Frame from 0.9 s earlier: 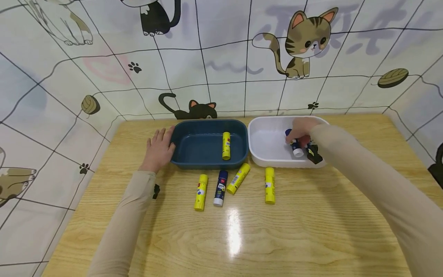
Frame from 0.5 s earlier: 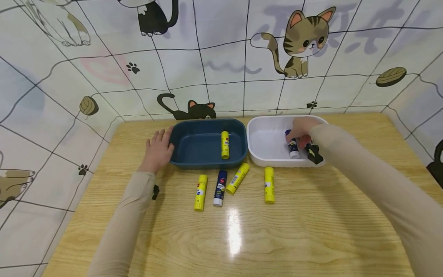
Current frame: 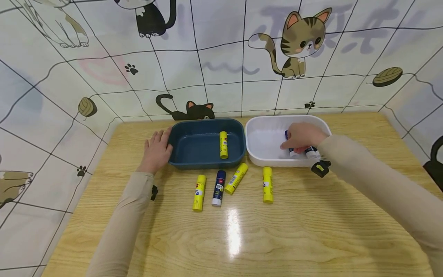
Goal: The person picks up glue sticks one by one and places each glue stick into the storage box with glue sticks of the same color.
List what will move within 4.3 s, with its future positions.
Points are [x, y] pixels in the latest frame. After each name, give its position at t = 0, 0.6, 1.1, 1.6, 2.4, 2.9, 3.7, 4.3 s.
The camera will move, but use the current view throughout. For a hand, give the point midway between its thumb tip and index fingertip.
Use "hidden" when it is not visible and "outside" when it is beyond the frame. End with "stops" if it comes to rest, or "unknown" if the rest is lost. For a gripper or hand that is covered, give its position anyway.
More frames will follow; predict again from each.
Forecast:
yellow glue stick: [267, 185] [267, 185] [267, 185] [267, 185] [266, 185] [263, 187] [255, 187] [241, 181]
right hand: [290, 148] [284, 161] [279, 181] [275, 182] [267, 183] [264, 185] [253, 183] [240, 177]

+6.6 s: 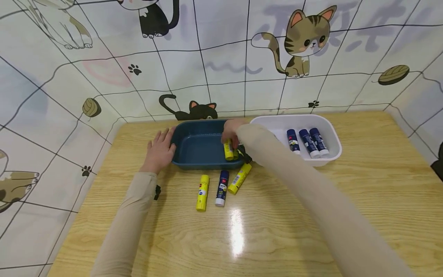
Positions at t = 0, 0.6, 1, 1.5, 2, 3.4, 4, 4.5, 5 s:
yellow glue stick: [239, 178] [239, 178] [239, 178] [239, 178] [239, 178] [235, 188] [237, 186] [238, 194] [232, 193]
right hand: [228, 142] [229, 144] [225, 153] [241, 184] [251, 187] [237, 183] [239, 181] [242, 186] [238, 186]

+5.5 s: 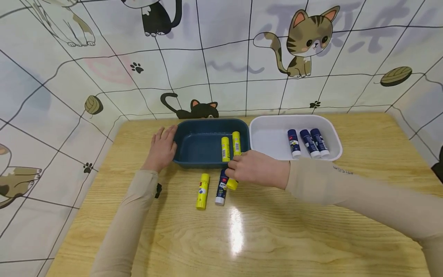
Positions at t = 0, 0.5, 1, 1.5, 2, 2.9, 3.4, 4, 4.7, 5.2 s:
yellow glue stick: [233, 182] [230, 171] [225, 158] [217, 154] [216, 156] [220, 150] [223, 147] stops
right hand: [240, 176] [238, 164] [233, 151] [221, 147] [218, 150] [222, 151] [209, 151] [208, 156] [222, 167] [219, 174]

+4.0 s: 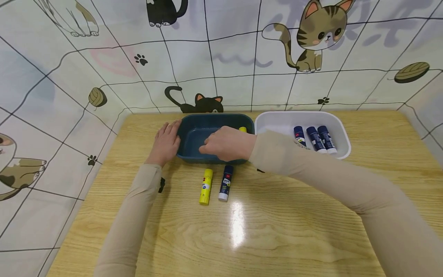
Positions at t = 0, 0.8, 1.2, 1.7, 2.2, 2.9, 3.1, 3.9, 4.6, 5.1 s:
dark blue glue stick: [226, 183] [226, 183] [226, 183] [226, 183] [226, 183] [224, 192] [224, 193] [229, 198] [240, 197] [251, 196]
right hand: [213, 153] [227, 164] [224, 171] [220, 180] [222, 186] [225, 185] [225, 185] [229, 189] [242, 186] [255, 186]

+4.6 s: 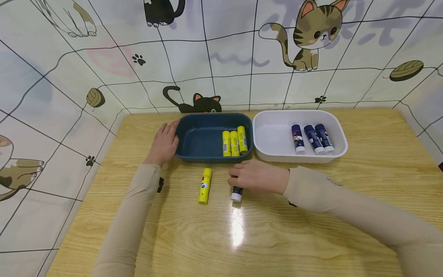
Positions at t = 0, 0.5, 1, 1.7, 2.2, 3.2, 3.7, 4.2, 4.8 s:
dark blue glue stick: [237, 192] [249, 192] [267, 184] [287, 169] [290, 145] [285, 146] [290, 147] [296, 145] [296, 142]
right hand: [240, 185] [254, 184] [273, 174] [292, 160] [295, 141] [289, 143] [292, 144] [298, 140] [296, 139]

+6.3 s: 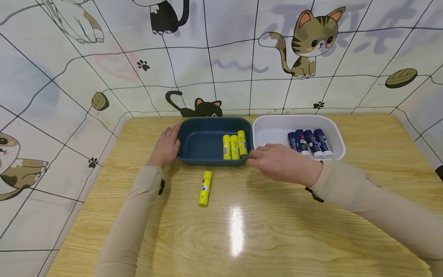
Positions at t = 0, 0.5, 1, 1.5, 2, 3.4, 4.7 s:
yellow glue stick: [206, 189] [206, 189] [206, 189] [206, 189] [206, 189] [202, 198] [203, 195]
right hand: [257, 166] [247, 176] [239, 186] [232, 190] [221, 191] [203, 191] [205, 186]

